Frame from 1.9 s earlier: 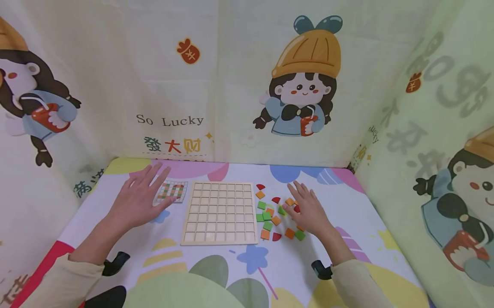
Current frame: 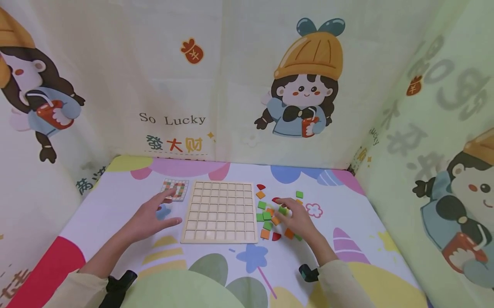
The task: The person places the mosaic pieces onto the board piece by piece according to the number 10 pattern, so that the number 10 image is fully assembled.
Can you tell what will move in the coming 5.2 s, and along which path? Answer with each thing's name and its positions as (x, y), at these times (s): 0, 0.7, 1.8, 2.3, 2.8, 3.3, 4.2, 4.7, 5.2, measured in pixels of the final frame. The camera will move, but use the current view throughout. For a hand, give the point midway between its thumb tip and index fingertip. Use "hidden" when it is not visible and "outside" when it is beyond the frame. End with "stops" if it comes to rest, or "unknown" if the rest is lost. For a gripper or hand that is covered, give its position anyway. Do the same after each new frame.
green square tile: (266, 216) (266, 216) (266, 216) (266, 216) (264, 215) (258, 213) (239, 213) (231, 214) (219, 218)
left hand: (175, 206) (181, 218) (183, 228) stops
right hand: (275, 209) (271, 215) (266, 220) (265, 220) (264, 219) (258, 217) (239, 217) (230, 217) (218, 222)

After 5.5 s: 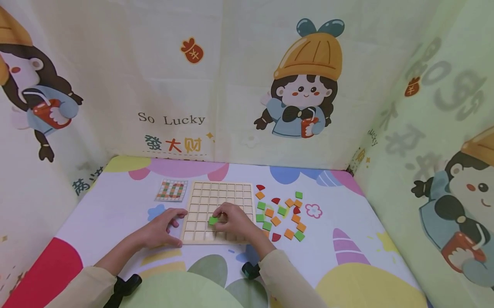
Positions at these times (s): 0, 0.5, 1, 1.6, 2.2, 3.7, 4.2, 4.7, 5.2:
green square tile: (213, 221) (204, 224) (201, 225) stops
right hand: (211, 224) (202, 228) (198, 228) (200, 226) (226, 218) (258, 221) (259, 221) (261, 226) (261, 227)

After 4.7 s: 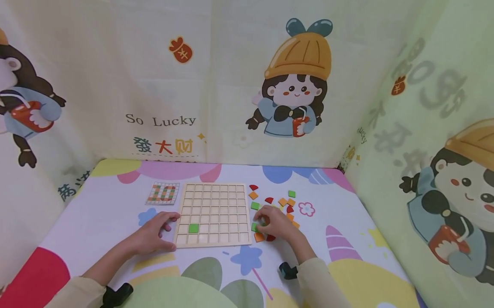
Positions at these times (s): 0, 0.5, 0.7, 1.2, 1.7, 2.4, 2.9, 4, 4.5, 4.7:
green square tile: (254, 227) (256, 223) (257, 222) (256, 222) (251, 219) (235, 214) (221, 212) (207, 212) (202, 211) (199, 211)
right hand: (254, 226) (254, 227) (254, 226) (254, 226) (249, 222) (235, 217) (220, 216) (205, 215) (200, 213) (198, 213)

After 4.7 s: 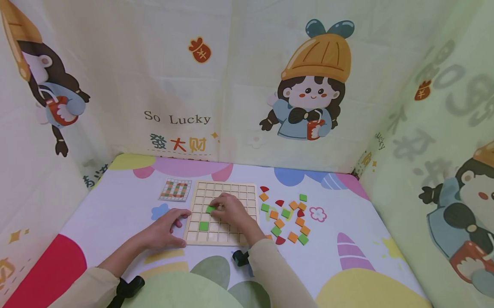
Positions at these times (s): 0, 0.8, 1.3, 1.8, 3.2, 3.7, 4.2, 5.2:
green square tile: (266, 207) (266, 207) (266, 207) (266, 207) (266, 207) (266, 207) (265, 209) (245, 200)
right hand: (208, 211) (205, 210) (211, 207) (218, 205) (262, 207) (266, 209) (265, 211) (245, 203)

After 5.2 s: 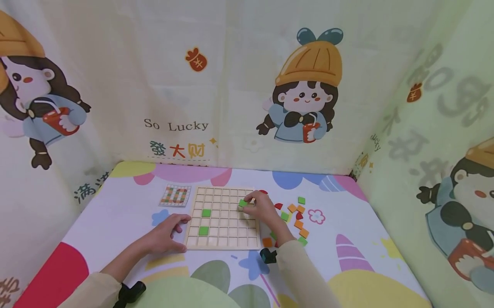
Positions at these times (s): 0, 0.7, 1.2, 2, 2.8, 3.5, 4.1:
green square tile: (243, 204) (228, 200) (222, 199) (213, 201) (209, 197) stops
right hand: (243, 206) (227, 203) (221, 202) (212, 203) (208, 199) (207, 198) (221, 198)

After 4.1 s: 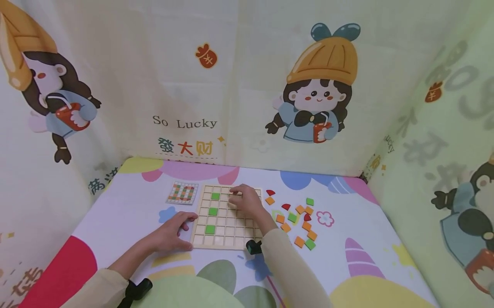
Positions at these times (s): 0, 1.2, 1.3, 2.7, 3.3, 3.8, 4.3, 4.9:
orange square tile: (286, 228) hidden hidden (278, 218) (260, 208) (246, 203) (232, 201) (225, 202)
right hand: (228, 197) (261, 208) (265, 210) (276, 221) (260, 211) (245, 206) (230, 204) (223, 206)

